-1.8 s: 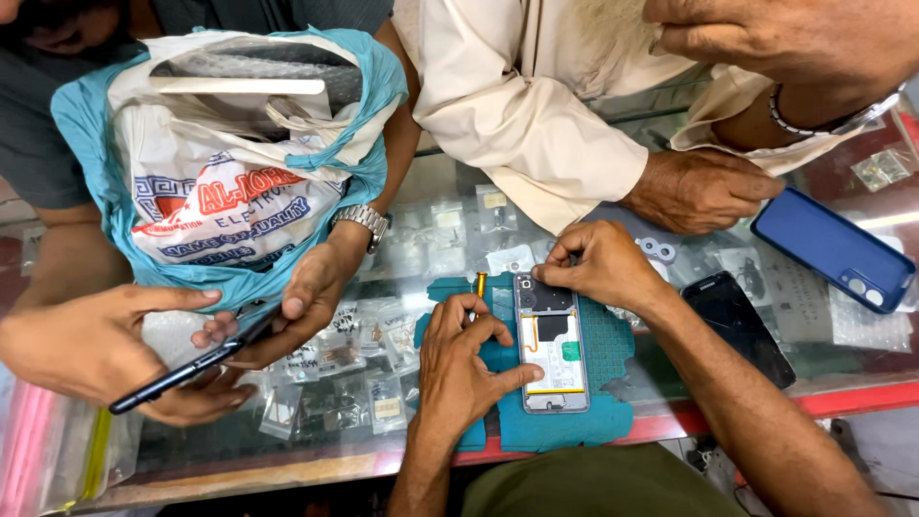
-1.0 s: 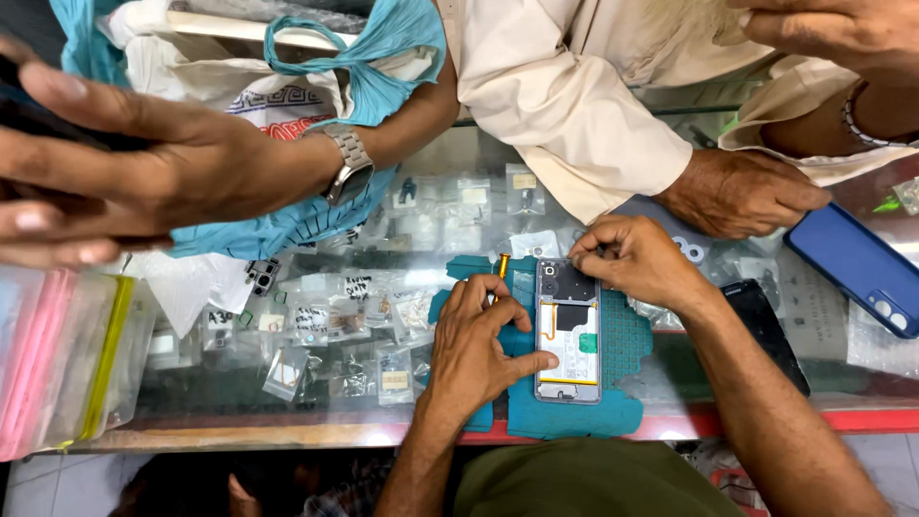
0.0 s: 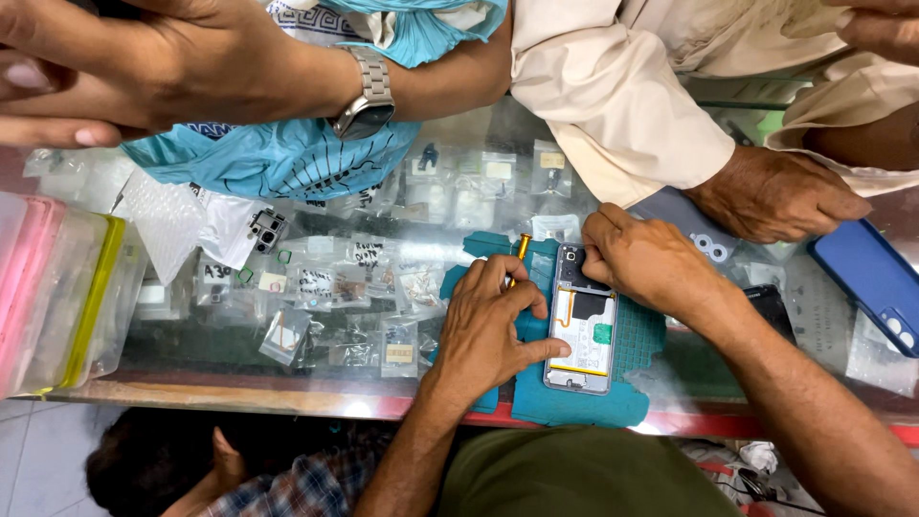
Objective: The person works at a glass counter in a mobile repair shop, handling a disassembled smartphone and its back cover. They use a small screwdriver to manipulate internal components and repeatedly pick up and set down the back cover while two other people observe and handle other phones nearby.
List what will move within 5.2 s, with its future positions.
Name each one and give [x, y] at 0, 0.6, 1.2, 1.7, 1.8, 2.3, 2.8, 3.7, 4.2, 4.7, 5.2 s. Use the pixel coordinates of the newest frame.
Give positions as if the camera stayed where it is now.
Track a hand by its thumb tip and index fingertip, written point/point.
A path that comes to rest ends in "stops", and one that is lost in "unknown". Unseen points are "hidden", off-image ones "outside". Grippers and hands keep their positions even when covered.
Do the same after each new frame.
black smartphone: [768, 316] [768, 316] [768, 316] [768, 316] [768, 316] [768, 316] [788, 331] [818, 353] [795, 364] outside [664, 476]
left hand: [562, 358]/[531, 319] [563, 359]/[531, 321] [564, 360]/[533, 321] [562, 361]/[530, 323] [562, 363]/[529, 322] [566, 353]/[531, 320] [561, 321]/[532, 308] [412, 316]/[509, 258] [465, 335]/[528, 293] [524, 346]/[538, 302] [547, 342]/[551, 310]
right hand: [588, 260]/[599, 246] [600, 259]/[611, 248] [610, 253]/[622, 251] [645, 232]/[641, 252] [655, 233]/[652, 251] [637, 237]/[651, 228] [804, 295]/[722, 264] [760, 389]/[881, 342] [746, 393]/[843, 327] outside/[666, 493] [670, 459]/[658, 424]

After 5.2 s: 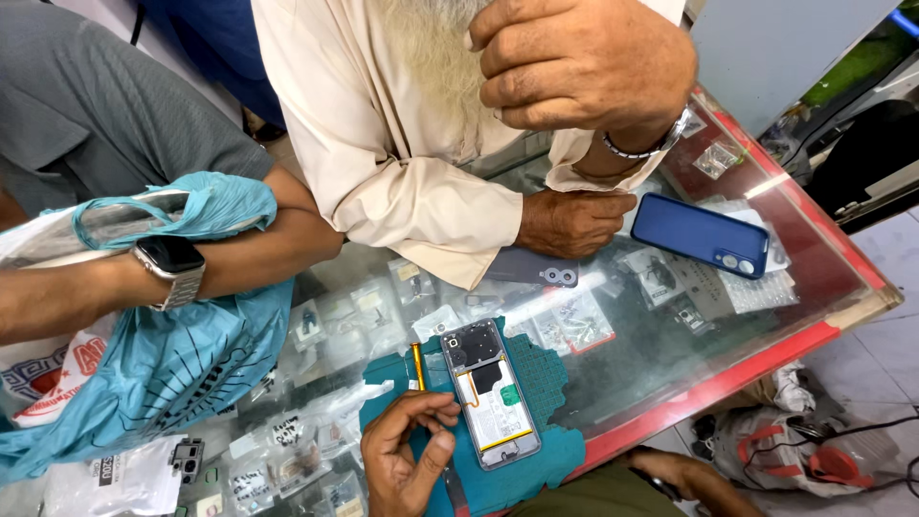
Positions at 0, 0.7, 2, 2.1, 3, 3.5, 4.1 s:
left hand: [453, 428]/[448, 395] [431, 422]/[429, 400] [407, 419]/[414, 402] [408, 422]/[414, 406] [412, 428]/[418, 411] [427, 438]/[428, 421] [431, 419]/[430, 400]
right hand: [658, 464]/[636, 435] [558, 7]/outside outside/[333, 85] [402, 9]/[337, 93] [374, 66]/[319, 137] [363, 127]/[336, 205] [621, 376]/[613, 348]

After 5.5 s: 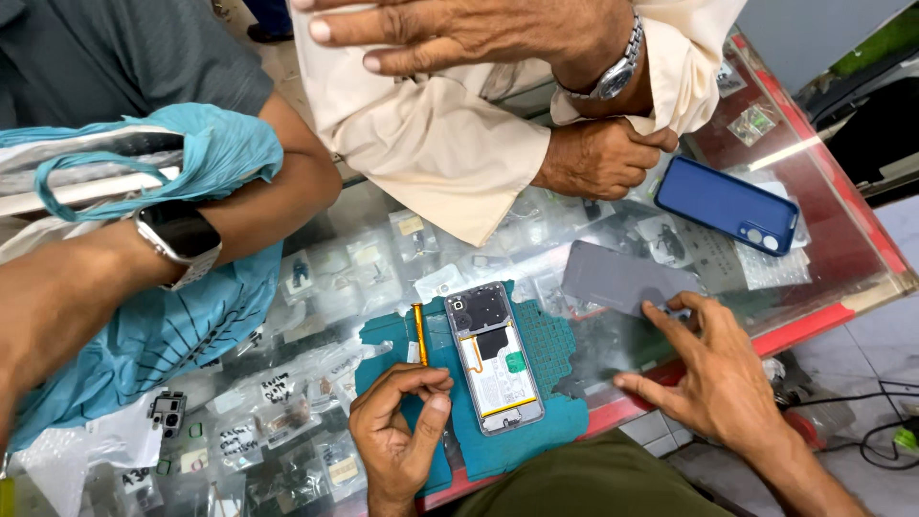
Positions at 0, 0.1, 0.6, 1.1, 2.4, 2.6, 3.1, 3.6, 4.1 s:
grey phone back cover: [629, 283] [640, 307] [678, 392] [418, 320] [428, 248] [430, 249] [434, 257] [432, 255] [442, 248]
left hand: [445, 395]/[441, 375] [444, 394]/[440, 374] [470, 377]/[467, 352] [412, 322]/[409, 317] [433, 234]/[425, 235] [441, 232]/[433, 233] [434, 243]/[430, 245] [425, 243]/[422, 241] [417, 249]/[415, 247]
right hand: [621, 385]/[651, 306] [638, 413]/[665, 330] [723, 431]/[706, 406] [491, 294]/[486, 246] [468, 216]/[450, 211] [474, 230]/[458, 213] [475, 253]/[458, 223] [470, 258]/[449, 224] [460, 253]/[445, 241]

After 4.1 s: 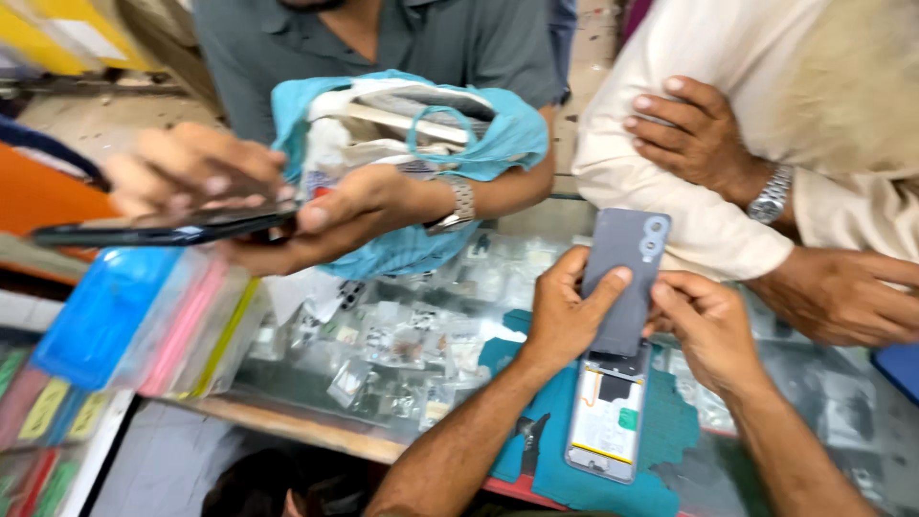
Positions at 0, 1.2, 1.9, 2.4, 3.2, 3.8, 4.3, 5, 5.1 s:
grey phone back cover: [625, 281] [632, 263] [613, 286] [615, 275] [643, 359] [642, 333] [643, 328] [615, 303] [616, 304]
left hand: [623, 272]/[619, 268] [640, 286]/[628, 273] [603, 273]/[592, 257] [606, 269]/[594, 256] [651, 333]/[646, 333] [643, 285]/[640, 306] [637, 283]/[636, 296] [613, 268]/[613, 277] [607, 266]/[607, 275]
right hand: [649, 295]/[638, 277] [712, 265]/[701, 268] [681, 292]/[684, 261] [676, 309]/[685, 263] [690, 293]/[682, 284] [689, 286]/[660, 286] [675, 295]/[660, 293] [660, 336]/[656, 292] [662, 339]/[655, 294]

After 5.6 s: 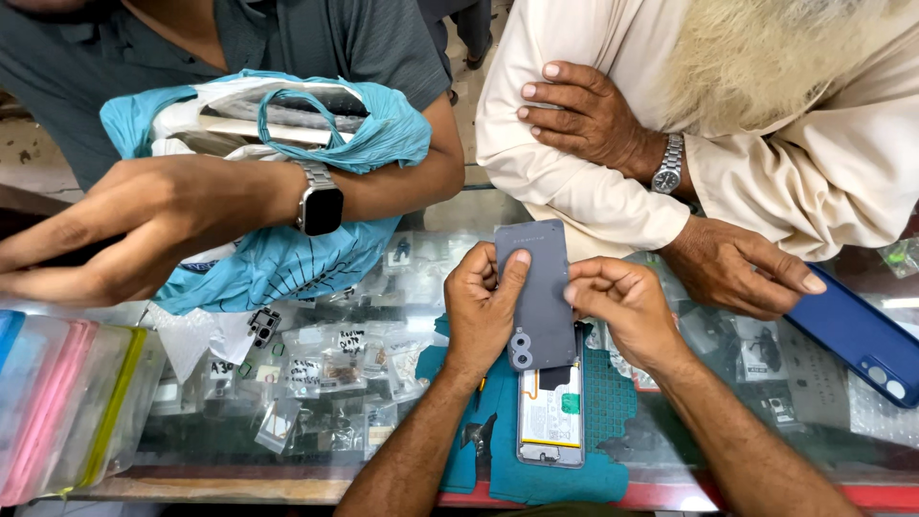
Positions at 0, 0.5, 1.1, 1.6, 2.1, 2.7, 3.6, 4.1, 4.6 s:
grey phone back cover: [534, 294] [526, 283] [518, 280] [480, 262] [501, 247] [529, 251] [571, 287] [569, 294] [545, 282]
left hand: [523, 256]/[525, 267] [509, 251]/[510, 259] [503, 247]/[505, 251] [438, 228]/[449, 228] [466, 234]/[454, 215] [508, 249]/[480, 220] [535, 264]/[533, 262] [531, 259]/[531, 260] [502, 252]/[504, 255]
right hand: [575, 294]/[564, 282] [563, 298]/[550, 280] [561, 303]/[551, 283] [662, 225]/[582, 283] [649, 217]/[574, 286] [600, 261]/[588, 253] [591, 268]/[597, 273] [602, 275]/[586, 268] [607, 263]/[587, 254]

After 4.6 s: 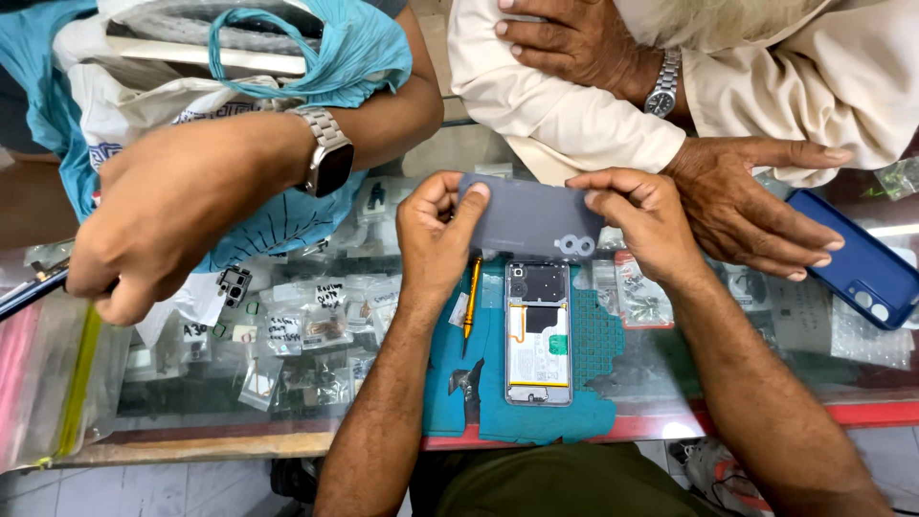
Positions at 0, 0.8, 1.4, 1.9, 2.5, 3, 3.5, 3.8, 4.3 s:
opened smartphone with exposed white battery: [538, 332] [538, 332] [538, 332] [538, 332] [538, 332] [538, 332] [537, 323] [542, 330] [601, 247]
grey phone back cover: [528, 218] [502, 172] [510, 176] [511, 172] [516, 170] [528, 168] [532, 160] [535, 162] [506, 137]
left hand: [481, 187]/[483, 191] [444, 189]/[430, 159] [458, 187]/[459, 173] [460, 182]/[461, 169] [464, 184]/[463, 171] [474, 188]/[476, 153] [479, 181]/[474, 145] [481, 182]/[478, 146] [453, 173]/[436, 139]
right hand: [593, 195]/[573, 187] [689, 204]/[570, 257] [560, 292]/[550, 266] [843, 170]/[602, 150] [615, 189]/[607, 182] [621, 187]/[652, 219] [500, 359]/[555, 272] [530, 358]/[560, 261] [644, 232]/[561, 226]

